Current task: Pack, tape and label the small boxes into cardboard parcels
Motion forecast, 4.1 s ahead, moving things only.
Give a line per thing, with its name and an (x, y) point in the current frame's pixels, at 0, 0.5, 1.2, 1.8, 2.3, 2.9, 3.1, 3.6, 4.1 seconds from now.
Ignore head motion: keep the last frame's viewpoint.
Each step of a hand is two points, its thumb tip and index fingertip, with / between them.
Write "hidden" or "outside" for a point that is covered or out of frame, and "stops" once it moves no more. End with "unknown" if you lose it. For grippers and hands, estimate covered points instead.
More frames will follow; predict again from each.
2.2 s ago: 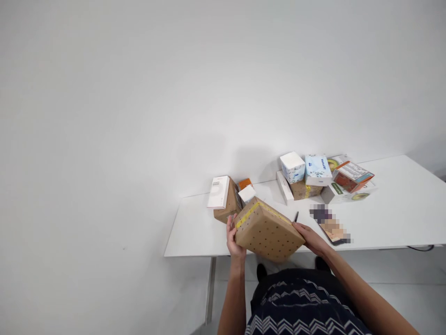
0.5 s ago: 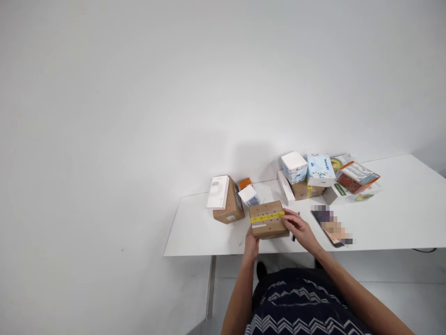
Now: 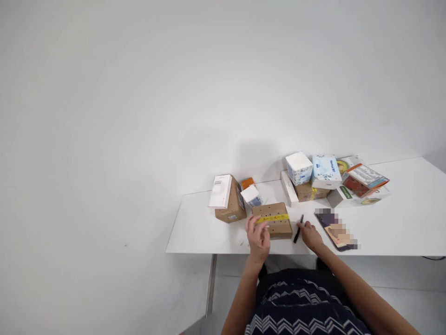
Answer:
black pen: (298, 229) (305, 235) (289, 202) (281, 199) (282, 201) (309, 201) (309, 207) (299, 219) (299, 219)
left hand: (264, 228)/(267, 222) (282, 236)/(283, 221) (283, 225)/(280, 215) (280, 223)/(279, 212) stops
right hand: (305, 230)/(298, 224) (307, 233)/(301, 231) (284, 203)/(282, 203) (278, 204)/(277, 206) (278, 204)/(276, 207) (299, 199)/(296, 203) (302, 210)/(301, 215) (308, 226)/(314, 225) (322, 227)/(329, 221)

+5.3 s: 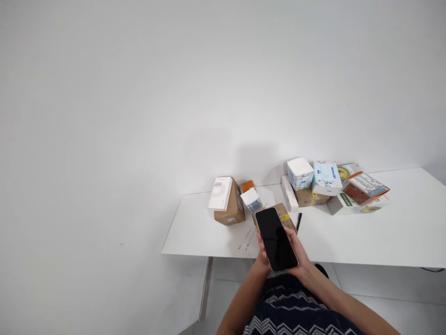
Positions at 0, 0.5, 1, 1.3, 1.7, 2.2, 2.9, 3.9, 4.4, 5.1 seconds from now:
dotted cardboard box with yellow tape: hidden hidden hidden (278, 222) (275, 214) (268, 190) (264, 189) stops
smartphone with picture case: (277, 239) (277, 237) (298, 236) (329, 234) (331, 237) (330, 235) (334, 242) stops
slim white box: (289, 193) (289, 193) (289, 193) (289, 193) (289, 193) (289, 193) (289, 193) (275, 223) (274, 223) (270, 224)
right hand: (279, 227)/(263, 228) (280, 226)/(263, 224) (302, 226)/(284, 225) (324, 233)/(325, 227) (323, 239)/(330, 231) (322, 235)/(328, 228) (288, 212)/(286, 206) (284, 220)/(282, 216) (284, 220)/(283, 216) (279, 228)/(271, 217)

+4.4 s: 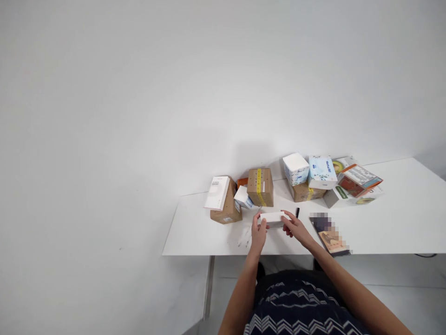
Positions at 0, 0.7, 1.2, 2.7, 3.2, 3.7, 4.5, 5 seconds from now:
black pen: (297, 215) (297, 215) (297, 215) (305, 222) (306, 220) (305, 216) (284, 209) (274, 212)
slim white box: (272, 220) (267, 220) (267, 221) (270, 215) (265, 226) (262, 221) (265, 217) (261, 219)
left hand: (264, 218)/(262, 213) (266, 220)/(263, 214) (259, 229)/(250, 219) (268, 229)/(263, 220) (258, 240)/(252, 225) (257, 229)/(252, 222) (265, 224)/(263, 212) (264, 226)/(262, 214)
right hand: (282, 216)/(280, 212) (277, 224)/(269, 213) (281, 219)/(280, 213) (297, 221)/(301, 224) (298, 218)/(302, 222) (297, 214)/(297, 214) (272, 210)/(271, 211) (266, 214)/(266, 216)

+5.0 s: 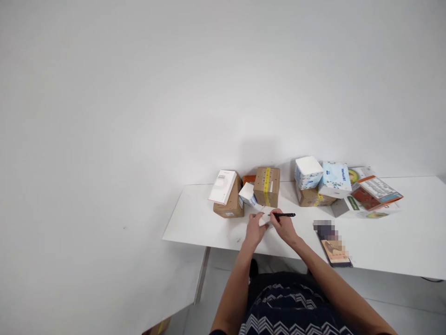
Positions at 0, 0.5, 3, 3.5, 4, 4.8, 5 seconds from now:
black pen: (283, 214) (281, 213) (302, 220) stops
smartphone with picture case: (332, 244) (332, 244) (280, 247) (280, 243) (289, 239) (332, 233) (331, 233)
slim white box: (266, 219) (266, 218) hidden hidden (266, 213) (252, 204) (252, 203)
right hand: (271, 215)/(270, 216) (271, 214)/(269, 216) (281, 231)/(265, 237) (283, 228)/(264, 230) (292, 227)/(274, 225) (324, 236)/(328, 225) (323, 235)/(327, 225)

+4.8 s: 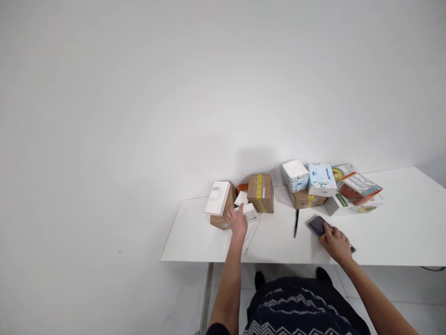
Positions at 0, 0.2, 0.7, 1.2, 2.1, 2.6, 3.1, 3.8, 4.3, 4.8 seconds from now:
blue and white tissue pack: (295, 175) (295, 175) (295, 175) (292, 190) (270, 241) (274, 239) (276, 233) (280, 240) (281, 238) (277, 236)
left hand: (243, 216)/(242, 204) (242, 219)/(241, 204) (248, 228)/(248, 215) (261, 239)/(260, 228) (268, 241)/(259, 230) (263, 238)/(265, 235) (256, 232)/(262, 230) (269, 235)/(270, 231) (267, 236)/(268, 235) (268, 234)/(259, 226)
right hand: (322, 236)/(324, 225) (321, 235)/(323, 225) (297, 186)/(305, 172) (294, 194)/(300, 182) (278, 242)/(277, 237) (275, 245)/(277, 226) (290, 229)/(283, 229) (284, 231)/(283, 229) (286, 238)/(290, 221) (291, 230)/(286, 229)

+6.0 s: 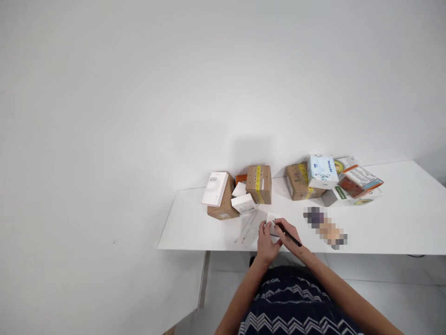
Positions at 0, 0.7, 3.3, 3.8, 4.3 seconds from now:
black pen: (288, 234) (286, 229) (299, 223) stops
smartphone with picture case: (325, 228) (325, 228) (279, 242) (278, 242) (291, 234)
right hand: (276, 225)/(275, 223) (276, 224)/(277, 225) (282, 230)/(266, 238) (280, 230)/(265, 238) (293, 226)/(280, 223)

